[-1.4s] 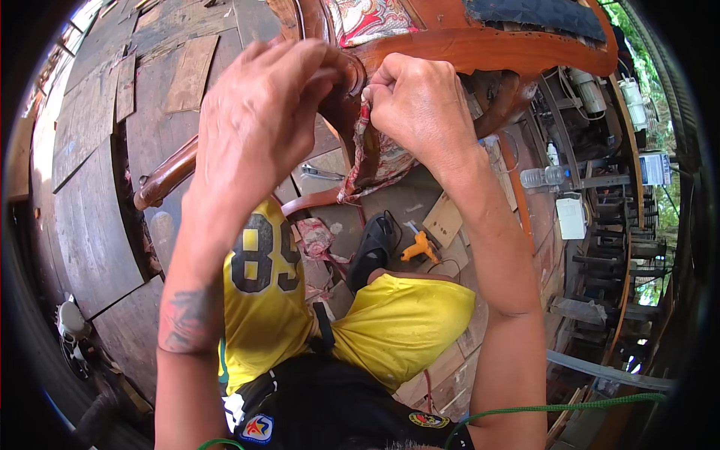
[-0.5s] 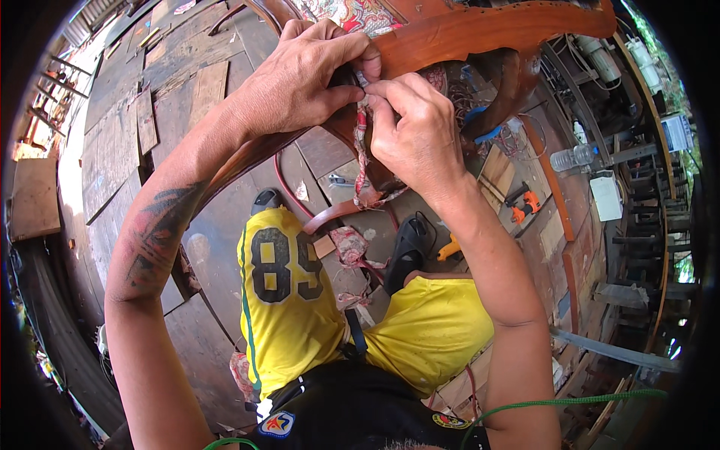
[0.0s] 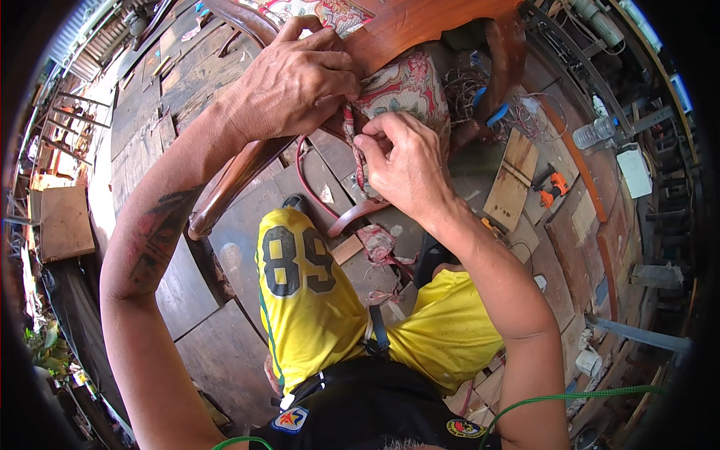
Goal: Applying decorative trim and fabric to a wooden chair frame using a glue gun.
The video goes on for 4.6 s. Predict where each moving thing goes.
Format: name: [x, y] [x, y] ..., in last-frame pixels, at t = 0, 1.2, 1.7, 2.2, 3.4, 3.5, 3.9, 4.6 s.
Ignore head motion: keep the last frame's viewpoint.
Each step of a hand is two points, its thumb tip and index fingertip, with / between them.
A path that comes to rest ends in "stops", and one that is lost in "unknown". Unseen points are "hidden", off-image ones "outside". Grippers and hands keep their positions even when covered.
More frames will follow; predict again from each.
red and white patterned fabric trim strip: [358, 155] [367, 168] [370, 114] [357, 108] [352, 113] [352, 112] [391, 179] [391, 175]
left hand: [333, 96]/[350, 91] [320, 105]/[335, 98] [319, 103]/[335, 98] [320, 102]/[337, 97] [331, 116]/[337, 106] [331, 115]/[337, 106] [331, 112]/[340, 100] [330, 110]/[341, 100]
right hand: [361, 140]/[372, 133] [356, 135]/[356, 141] [380, 115]/[372, 100] [380, 124]/[368, 109] [374, 132]/[364, 115] [375, 131]/[364, 114] [375, 119]/[352, 83] [374, 111]/[349, 83]

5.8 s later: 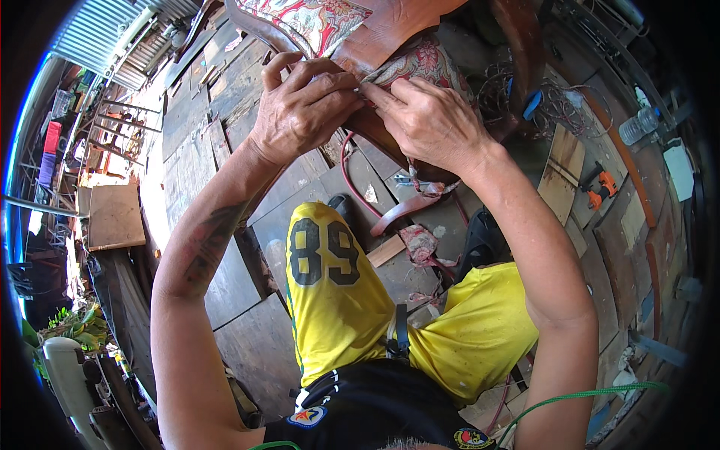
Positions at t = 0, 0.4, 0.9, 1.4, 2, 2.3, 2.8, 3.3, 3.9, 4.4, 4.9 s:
red and white patterned fabric trim strip: [413, 172] [414, 170] [398, 162] [399, 156] [404, 159] [407, 159] [379, 105] [399, 103] [376, 91] [373, 65] [361, 57]
left hand: [348, 107]/[356, 95] [350, 108]/[352, 98] [365, 117]/[347, 117] [318, 103]/[303, 88] [364, 93]/[358, 58] [359, 92]/[353, 69] [357, 92]/[349, 70] [357, 93]/[347, 70] [358, 91]/[349, 70] [360, 93]/[357, 70] [363, 92]/[366, 71]
right hand: [389, 113]/[368, 81] [392, 116]/[367, 88] [398, 120]/[368, 94] [410, 117]/[369, 90] [402, 118]/[372, 93] [401, 116]/[371, 95] [393, 109]/[392, 101] [383, 103]/[383, 92] [386, 89]/[384, 80] [386, 53]/[374, 44] [373, 60]/[378, 50]

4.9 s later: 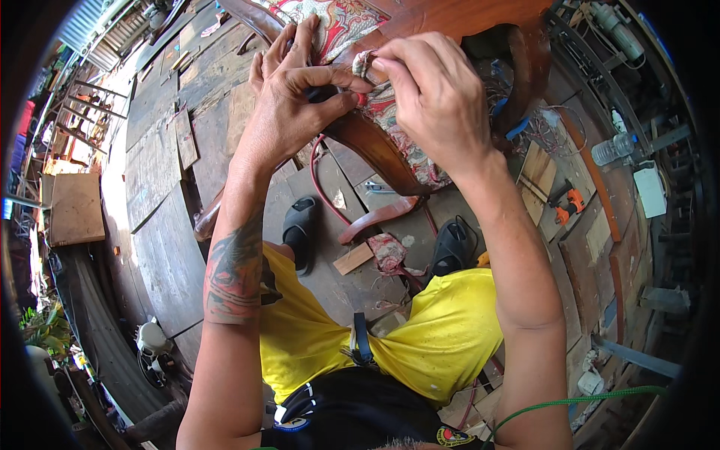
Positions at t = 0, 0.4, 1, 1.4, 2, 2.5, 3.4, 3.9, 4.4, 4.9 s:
red and white patterned fabric trim strip: [362, 63] [395, 67] [404, 84] [402, 78] [411, 94] [410, 98] [415, 113] [378, 129] [348, 123] [409, 123]
yellow hot glue gun: [484, 259] [484, 259] [484, 259] [484, 259] [484, 259] [484, 259] [484, 259] [484, 259] [501, 252] [520, 261]
left hand: [355, 100]/[362, 78] [350, 98]/[357, 75] [351, 99]/[354, 76] [348, 98]/[355, 75] [352, 102]/[357, 76] [350, 103]/[355, 78] [341, 103]/[350, 80] [281, 77]/[296, 64] [257, 75]/[266, 59] [345, 92]/[354, 72]
right hand: [376, 69]/[385, 59] [363, 125]/[371, 102] [362, 156]/[371, 153] [364, 123]/[369, 103] [341, 141]/[349, 138] [345, 202]/[358, 196] [488, 98]/[493, 96] [558, 278]/[556, 277] [476, 247]/[488, 262] [516, 269]/[513, 265]

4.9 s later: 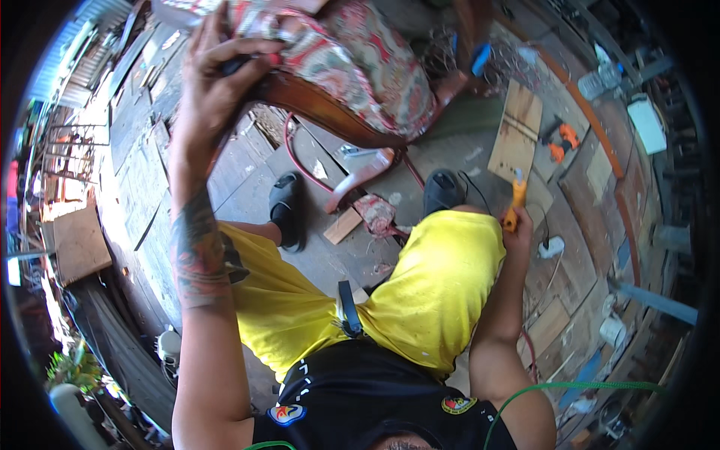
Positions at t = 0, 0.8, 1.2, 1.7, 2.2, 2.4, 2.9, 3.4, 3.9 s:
red and white patterned fabric trim strip: [343, 70] [343, 49] [340, 49] [327, 36] [327, 38] [327, 38] hidden hidden hidden
yellow hot glue gun: [516, 200] hidden [337, 93] [326, 116] [327, 119] [329, 119] [336, 121] stops
right hand: [518, 211]/[514, 207] [580, 63]/outside [399, 147]/[381, 137] [394, 142]/[350, 163] [369, 142]/[343, 168] [369, 140]/[345, 167] [363, 149]/[346, 166] [358, 151]/[342, 161] [359, 141]/[348, 168]

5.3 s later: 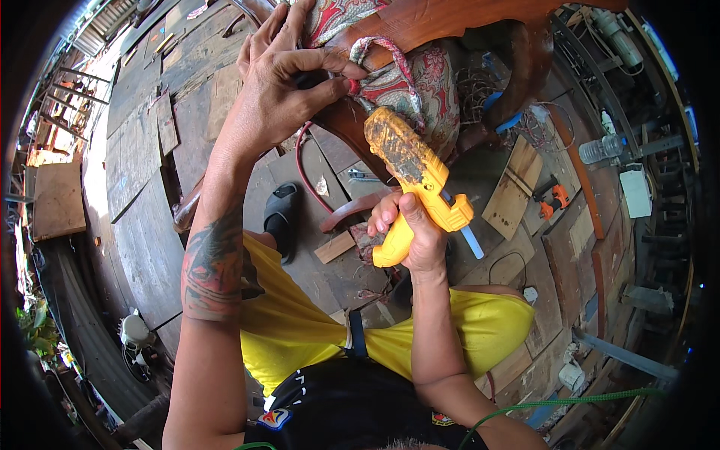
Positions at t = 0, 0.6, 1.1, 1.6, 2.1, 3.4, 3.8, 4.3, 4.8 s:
yellow hot glue gun: [417, 178] [419, 179] [421, 182] [422, 184] [423, 185] [427, 194] stops
right hand: [407, 194]/[389, 216] [409, 193]/[390, 209] [410, 196]/[395, 212] [413, 202]/[389, 170] [414, 203]/[390, 171] [420, 213]/[398, 182] stops

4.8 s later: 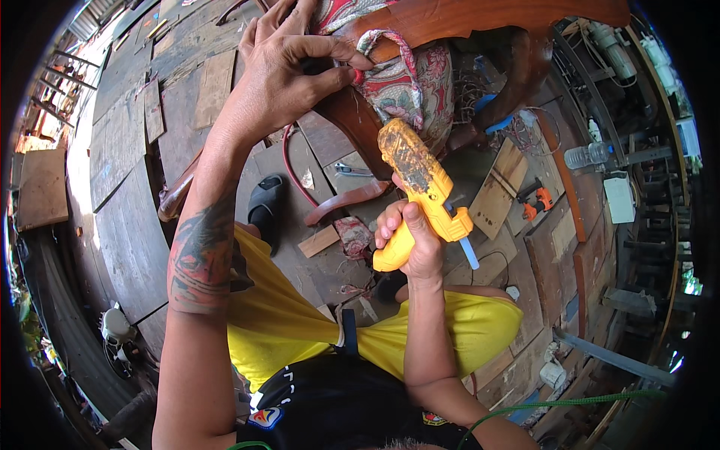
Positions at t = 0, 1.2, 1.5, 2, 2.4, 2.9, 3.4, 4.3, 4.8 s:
red and white patterned fabric trim strip: [414, 81] [415, 114] [375, 112] [391, 110] [389, 126] [383, 66] [391, 113] [385, 120] [387, 122]
yellow hot glue gun: [422, 189] [634, 296] [547, 250] [479, 240] [461, 245] stops
left hand: [350, 78]/[352, 56] [343, 71]/[356, 53] [291, 55]/[309, 44] [324, 80]/[340, 66] [329, 73]/[342, 52] [346, 75]/[341, 38] [348, 75]/[341, 42] [348, 74]/[346, 51] [347, 73]/[340, 55]
right hand: [413, 204]/[393, 172] [636, 307]/[631, 268] [538, 241]/[548, 239] [489, 213]/[504, 215] [400, 66]/[367, 33] [399, 62]/[374, 42] [393, 111]/[390, 102] [395, 120]/[388, 103] [399, 120]/[391, 103]

